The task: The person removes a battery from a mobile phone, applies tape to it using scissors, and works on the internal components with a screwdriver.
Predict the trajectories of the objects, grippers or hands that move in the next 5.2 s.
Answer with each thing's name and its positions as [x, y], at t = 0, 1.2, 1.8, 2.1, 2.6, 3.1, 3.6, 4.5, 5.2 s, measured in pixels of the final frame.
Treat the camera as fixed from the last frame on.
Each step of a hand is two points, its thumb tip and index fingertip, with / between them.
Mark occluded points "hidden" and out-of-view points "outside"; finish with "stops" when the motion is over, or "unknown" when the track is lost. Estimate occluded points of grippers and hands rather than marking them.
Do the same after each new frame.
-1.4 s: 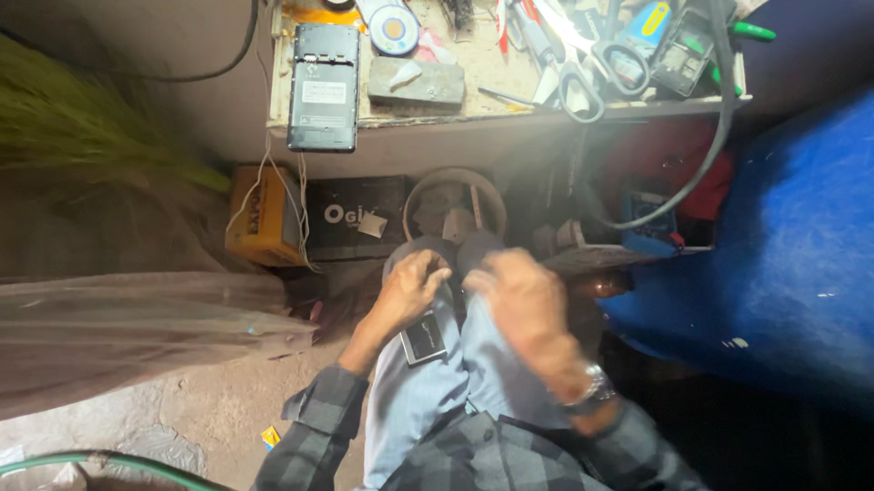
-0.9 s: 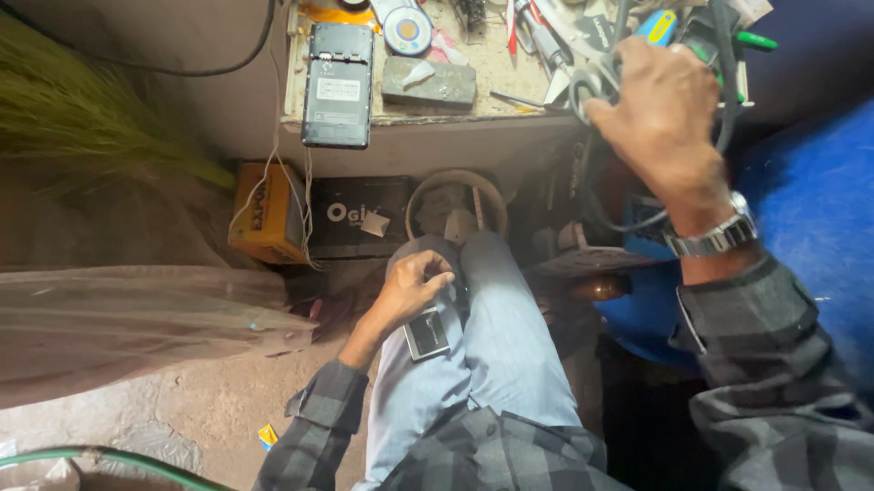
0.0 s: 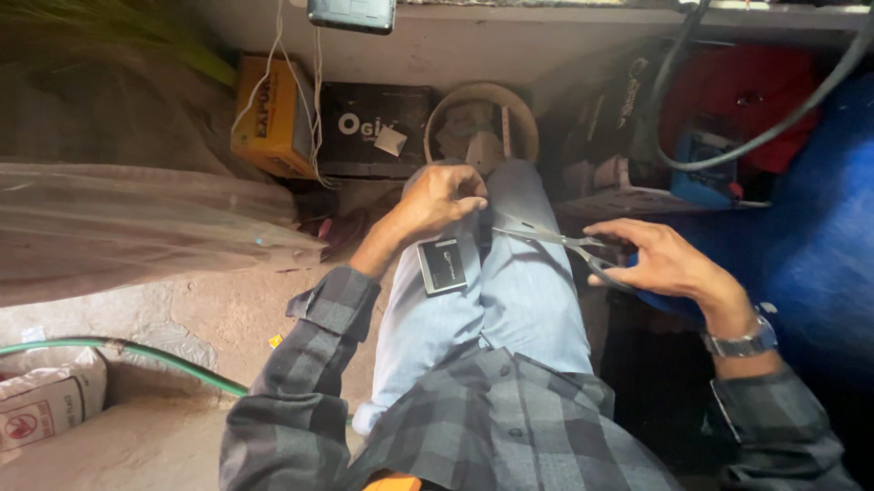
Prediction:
grey-handled scissors: [567, 243] [544, 228] [707, 202] outside outside stops
short strip of black tape: hidden [484, 217] [463, 175] [467, 189] [471, 224] [474, 239] [471, 246] [453, 248] [491, 280]
left hand: [483, 204]/[478, 195] [486, 205]/[482, 196] [445, 168]/[450, 160] [454, 197]/[447, 181] [464, 207]/[456, 194] [467, 232]/[456, 177] [463, 241]/[444, 180] [436, 248]/[403, 202] [422, 236]/[391, 181]
right hand: [595, 284]/[590, 230] [569, 255]/[558, 215] [685, 213]/[696, 167] [712, 35]/[762, 10] [528, 151]/[527, 137] [510, 172]/[508, 181] [498, 209]/[497, 214] [564, 259]/[564, 248] [514, 289]/[515, 263]

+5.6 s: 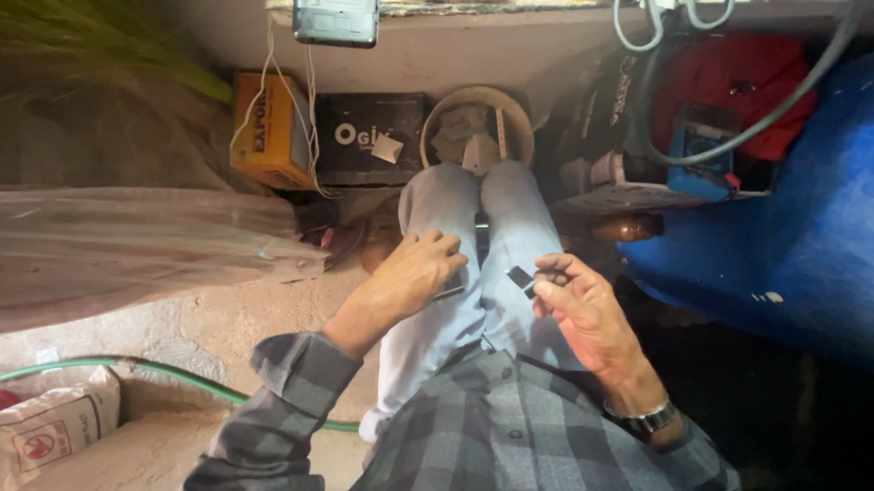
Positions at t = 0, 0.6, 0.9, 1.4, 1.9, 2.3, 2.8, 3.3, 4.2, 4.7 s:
black phone battery: [449, 285] [421, 275] [453, 293] [461, 280] [460, 297] [462, 301] [464, 301] [462, 301] [466, 293] [465, 292]
short strip of black tape: [522, 280] [487, 273] [481, 285] [483, 285] [500, 275] [492, 276] [490, 276] [488, 281] stops
left hand: [441, 281]/[459, 267] [429, 272]/[428, 244] [450, 285]/[460, 270] [467, 289]/[465, 285] [469, 288]/[449, 249] [466, 280]/[455, 233] [469, 282]/[456, 232] [472, 276]/[452, 229] [470, 275]/[446, 218] [468, 273]/[440, 214]
right hand: [544, 287]/[537, 267] [500, 289]/[493, 263] [502, 304]/[492, 265] [494, 302]/[492, 278] [516, 287]/[517, 284] [512, 276]/[503, 277] [507, 277]/[500, 276] [503, 279]/[498, 284] [498, 287]/[495, 283] [496, 296]/[497, 284]

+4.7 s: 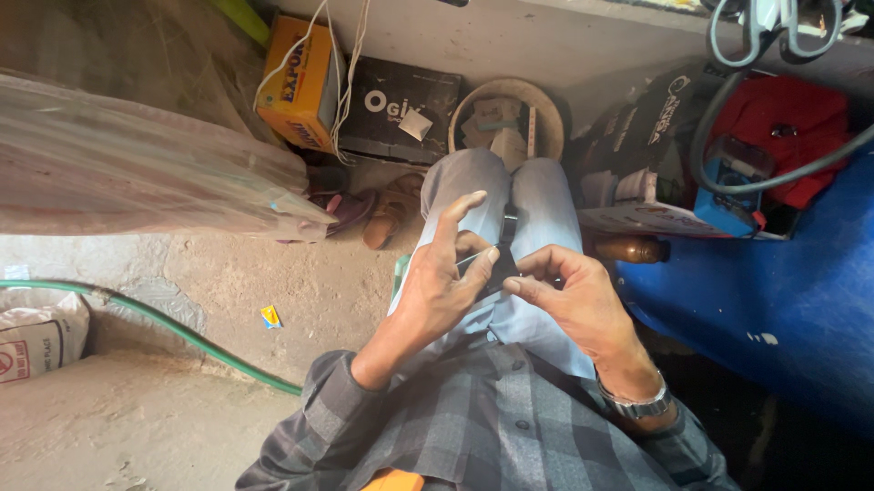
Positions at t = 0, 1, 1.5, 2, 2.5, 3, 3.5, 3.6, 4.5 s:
black phone battery: [488, 276] [502, 278] [517, 280] [511, 285] [504, 275] [499, 283] [517, 311] stops
short strip of black tape: [504, 267] [505, 277] [523, 294] [514, 314] hidden hidden hidden hidden hidden
left hand: [493, 257]/[476, 194] [501, 287]/[496, 273] [517, 305]/[510, 296] [517, 324]/[508, 295] [498, 345]/[528, 323] [495, 337]/[514, 301] [505, 327]/[500, 301] [506, 323]/[500, 296] [514, 331]/[513, 298]
right hand: [511, 287]/[513, 275] [531, 289]/[522, 272] [530, 316]/[540, 292] [538, 325]/[549, 312] [535, 321]/[552, 299] [532, 315]/[537, 297] [532, 324]/[547, 302] [532, 321]/[549, 304] [536, 330]/[547, 299]

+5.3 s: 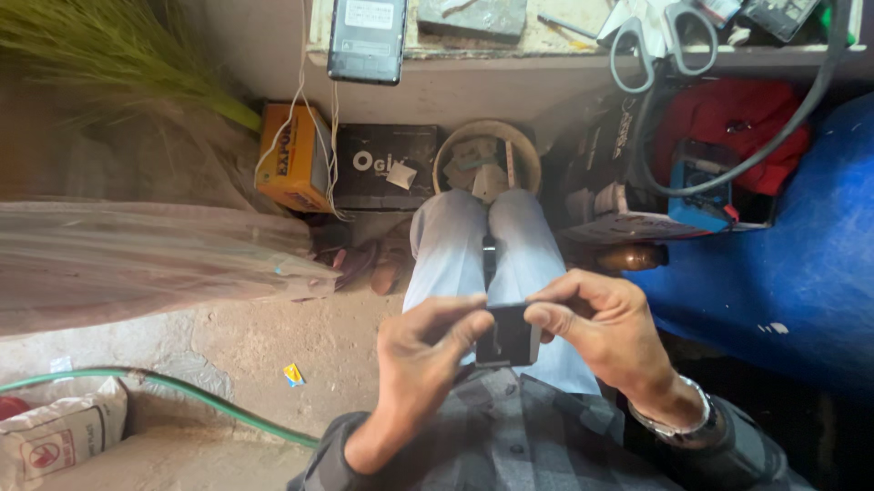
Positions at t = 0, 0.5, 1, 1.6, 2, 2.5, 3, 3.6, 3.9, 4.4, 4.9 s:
black phone battery: [507, 336] [502, 296] [509, 280] [506, 247] [511, 277] [511, 285] [546, 274] [538, 275] stops
roll of black tape: [489, 250] [489, 250] [489, 250] [489, 250] [489, 250] [489, 250] [489, 250] [487, 248] [484, 246] [501, 328] [504, 336]
short strip of black tape: [509, 321] [508, 272] [510, 256] hidden hidden hidden hidden hidden hidden hidden hidden
left hand: [485, 322]/[480, 300] [474, 266]/[474, 262] [478, 255]/[475, 238] [491, 277]/[478, 246] [491, 279]/[494, 265] [508, 300]/[508, 282] [482, 280]/[474, 264] [495, 257]/[477, 237] [475, 261]/[466, 233] [491, 358]/[488, 335] [474, 346]/[473, 333]
right hand: [536, 314]/[532, 309] [529, 270]/[528, 255] [533, 244]/[531, 226] [532, 271]/[524, 248] [532, 290]/[518, 282] [528, 308]/[514, 295] [552, 290]/[549, 276] [539, 290]/[553, 282] [538, 289]/[564, 271] [496, 341]/[478, 332] [509, 343]/[484, 328]

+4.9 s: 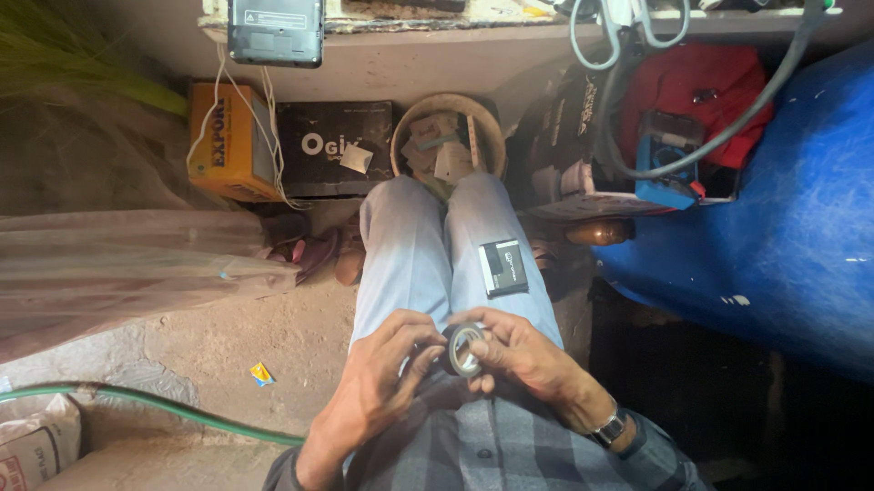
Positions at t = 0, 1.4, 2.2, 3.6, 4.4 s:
roll of black tape: [463, 349] [450, 321] [453, 330] [557, 245] [551, 238]
left hand: [436, 353]/[435, 340] [439, 329]/[427, 318] [411, 289]/[407, 279] [478, 266]/[478, 270] [480, 261]/[475, 267]
right hand: [475, 345]/[449, 328] [444, 356]/[457, 333] [447, 344]/[449, 339] [540, 255]/[534, 255] [529, 248]/[531, 250]

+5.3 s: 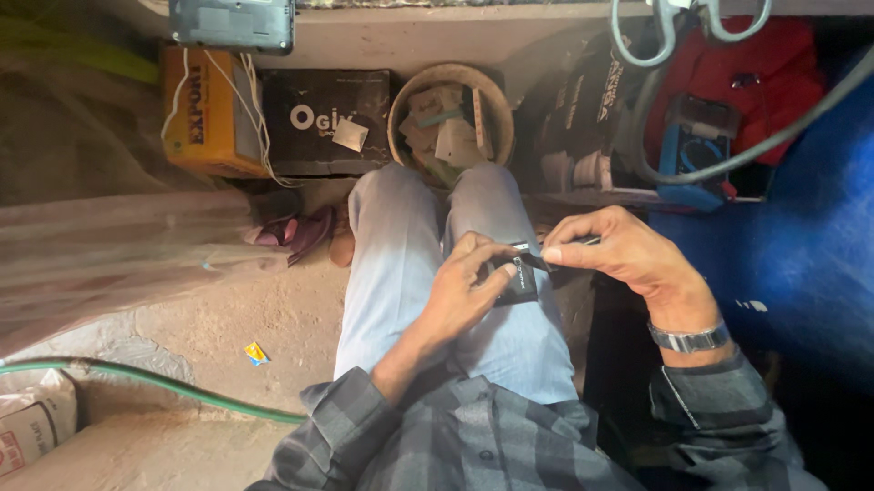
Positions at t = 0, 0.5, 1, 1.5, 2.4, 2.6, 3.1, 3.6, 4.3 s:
left hand: [510, 271]/[514, 247] [503, 276]/[501, 276] [487, 264]/[478, 267] stops
right hand: [554, 257]/[547, 257] [565, 267]/[561, 268] [546, 258]/[549, 259] stops

